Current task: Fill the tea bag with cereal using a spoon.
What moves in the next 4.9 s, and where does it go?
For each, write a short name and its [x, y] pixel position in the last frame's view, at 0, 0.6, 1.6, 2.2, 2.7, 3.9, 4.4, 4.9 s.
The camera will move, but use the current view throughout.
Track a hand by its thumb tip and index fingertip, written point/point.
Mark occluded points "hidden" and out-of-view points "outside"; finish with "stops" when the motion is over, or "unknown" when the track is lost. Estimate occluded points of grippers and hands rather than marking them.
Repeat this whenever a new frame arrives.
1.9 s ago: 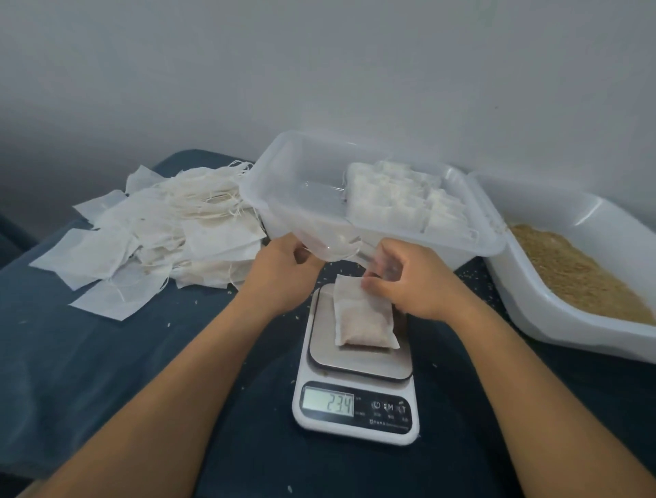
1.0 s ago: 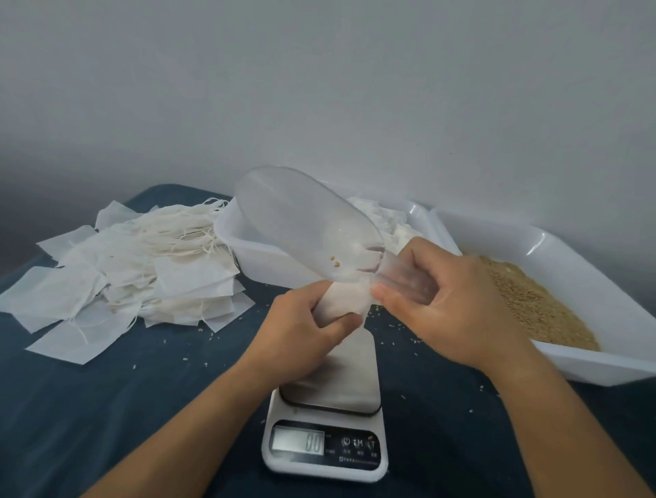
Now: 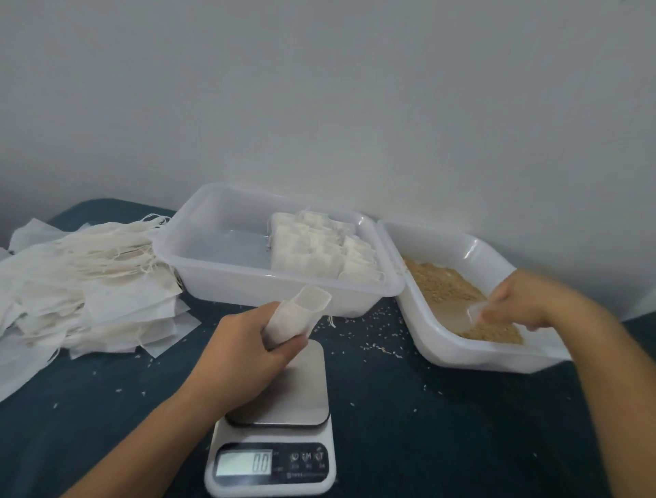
clear plastic scoop: [458, 314] [449, 271] [356, 283] [363, 294] [322, 249] [314, 257] [356, 241] [327, 256]
white drawstring tea bag: [295, 317] [288, 314] [281, 316] [279, 310] [277, 307] [286, 360] stops
left hand: [307, 340]/[299, 335] [300, 333]/[292, 327] [280, 329]/[269, 337] [283, 325]/[271, 333] [294, 329]/[281, 331] [251, 302]/[252, 304] [234, 286]/[233, 291] [250, 301]/[249, 303]
right hand: [470, 317]/[490, 320] [469, 281]/[489, 313] [400, 283]/[387, 267] [408, 311]/[400, 298] [326, 309]/[346, 308] [312, 310]/[331, 314] [355, 283]/[360, 288] [323, 314]/[339, 320]

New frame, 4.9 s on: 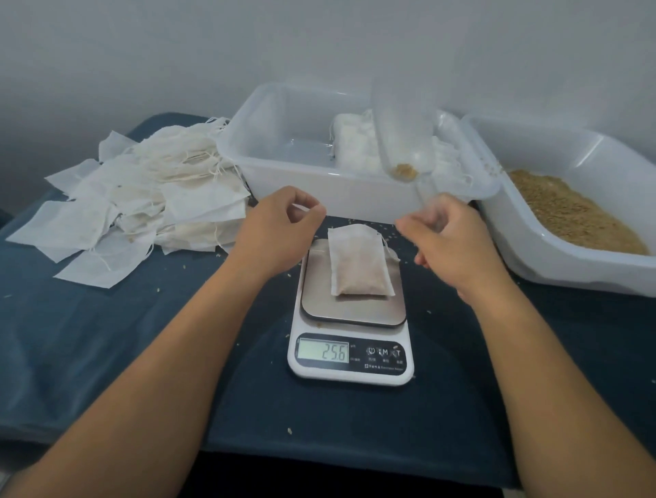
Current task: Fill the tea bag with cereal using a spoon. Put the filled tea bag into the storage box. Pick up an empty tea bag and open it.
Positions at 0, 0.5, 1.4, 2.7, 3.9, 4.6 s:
clear plastic scoop: [406, 149] [363, 164] [567, 86] hidden [545, 195] [545, 195]
white drawstring tea bag: [360, 262] [361, 262] [379, 121] hidden hidden hidden
white drawstring tea bag: [203, 198] [203, 198] hidden hidden hidden [365, 215]
left hand: [318, 203]/[317, 206] [342, 226]/[345, 213] [383, 101]/[381, 109] unknown
right hand: [399, 218]/[416, 226] [373, 230]/[406, 238] [499, 152]/[495, 163] unknown

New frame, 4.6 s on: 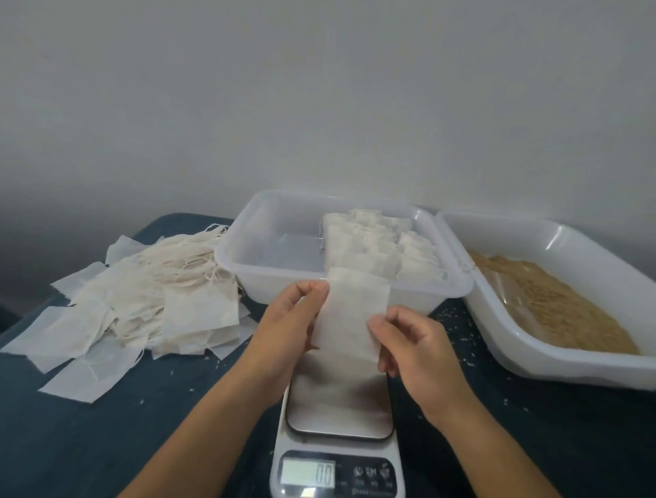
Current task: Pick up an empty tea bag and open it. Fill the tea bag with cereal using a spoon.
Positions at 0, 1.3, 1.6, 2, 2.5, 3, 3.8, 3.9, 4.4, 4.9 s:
clear plastic scoop: [510, 298] [510, 298] [510, 298] [510, 298] [510, 298] [518, 295] [531, 299] [520, 293] [513, 273] [514, 234]
white drawstring tea bag: [351, 313] [346, 334] [354, 333] [372, 326] [358, 349] [368, 327] [372, 328] [372, 330] [373, 326] [357, 311]
left hand: [325, 285]/[336, 294] [366, 336]/[358, 319] [368, 337]/[379, 306] [391, 359]/[409, 343] [381, 379]/[380, 361] [385, 355]/[385, 325] [392, 351]/[390, 324] [390, 352]/[388, 326] [393, 346]/[386, 320] [378, 330]/[372, 305]
right hand: [370, 319]/[374, 341] [376, 337]/[379, 334] [386, 334]/[393, 335] [387, 336]/[378, 324] [376, 369]/[360, 363] [518, 311]/[542, 322] [568, 282]/[591, 299] [552, 281]/[576, 299] [531, 272]/[550, 301] [561, 250]/[548, 284]

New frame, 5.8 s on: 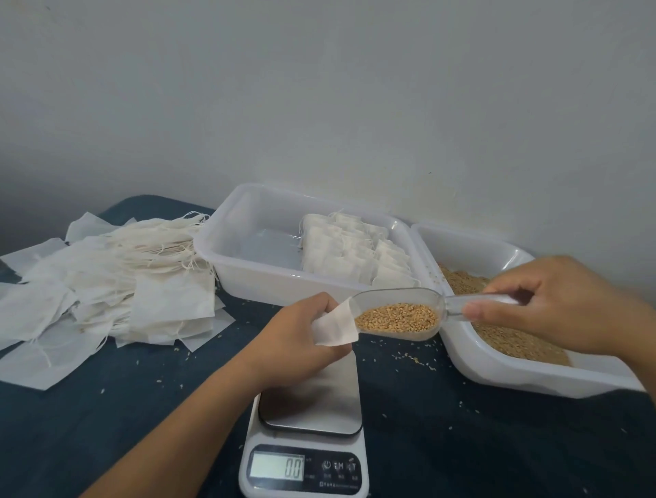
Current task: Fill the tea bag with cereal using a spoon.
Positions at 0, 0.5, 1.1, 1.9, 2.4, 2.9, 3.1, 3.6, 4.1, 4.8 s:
clear plastic scoop: [418, 312] [410, 309] [412, 301] [408, 305] [383, 255] [356, 212] [404, 206] [441, 225] [406, 226] [319, 270]
white drawstring tea bag: [335, 327] [335, 324] [332, 320] [324, 309] [322, 309] [325, 334] [352, 316] [365, 314] [352, 323] [315, 366]
left hand: [350, 342]/[342, 325] [352, 339]/[343, 323] [355, 337]/[344, 320] [354, 324]/[350, 301] [347, 321]/[352, 312] [359, 326]/[380, 326] [362, 321]/[377, 307] [353, 312]/[362, 318] [351, 332]/[350, 312] [312, 341]/[321, 330]
right hand: [470, 303]/[489, 321] [463, 296]/[484, 310] [473, 288]/[493, 301] [470, 307]/[477, 331] [415, 313]/[414, 331] [347, 304]/[377, 301] [375, 294]/[403, 297] [400, 288]/[427, 297] [377, 302]/[407, 310] [337, 337]/[359, 339]

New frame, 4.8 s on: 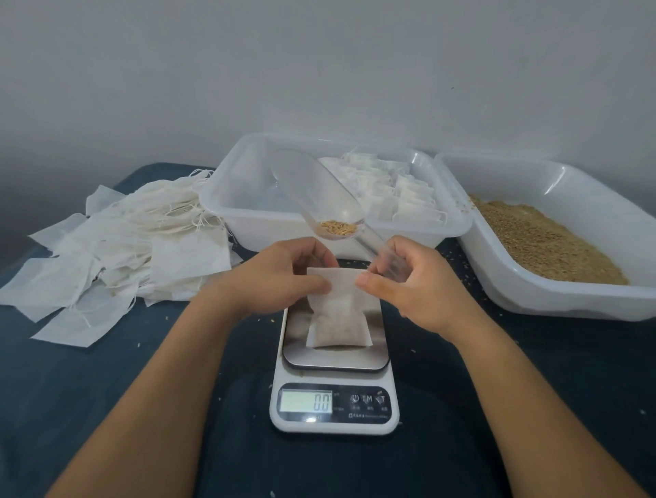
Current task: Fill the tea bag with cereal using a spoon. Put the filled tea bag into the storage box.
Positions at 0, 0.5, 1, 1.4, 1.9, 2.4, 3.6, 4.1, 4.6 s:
clear plastic scoop: [328, 207] [409, 168] [412, 166] [412, 158] [436, 152] [447, 149] [447, 146] [443, 163] hidden
white drawstring tea bag: [337, 308] [339, 306] [339, 306] [339, 305] [345, 206] [371, 194] [366, 202] [353, 196] hidden
left hand: [329, 282]/[337, 271] [298, 229]/[296, 245] [306, 236]/[301, 257] [337, 275]/[337, 260] [352, 181]/[359, 164] [373, 165]/[381, 160] [362, 202]/[369, 202] [325, 164]/[326, 145] unknown
right hand: [354, 276]/[378, 276] [415, 214]/[414, 217] [417, 217]/[415, 216] [421, 213]/[421, 205] [451, 208]/[442, 195] [447, 207]/[448, 197] [453, 205]/[447, 194] [451, 212]/[465, 201] unknown

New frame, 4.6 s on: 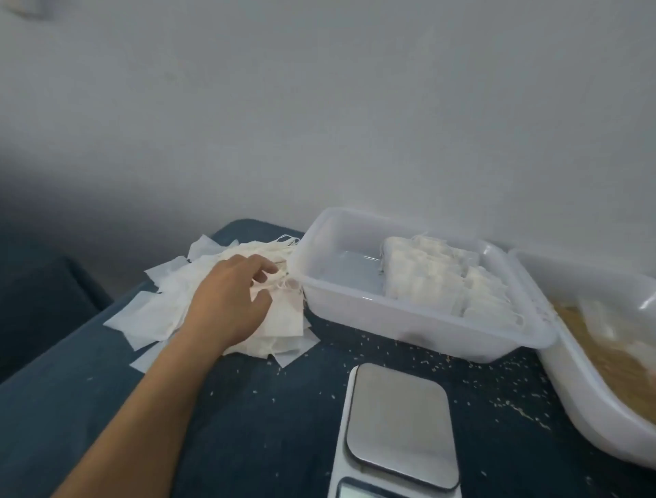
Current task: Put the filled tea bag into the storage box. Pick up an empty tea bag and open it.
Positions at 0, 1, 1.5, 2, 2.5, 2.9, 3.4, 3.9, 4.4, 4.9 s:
white drawstring tea bag: [277, 312] [364, 326] [414, 333] [371, 312] [352, 289] [331, 280] [402, 338] [415, 355] [410, 359] [410, 359]
white drawstring tea bag: hidden hidden [435, 389] [406, 412] [346, 384] [319, 360] [289, 334] stops

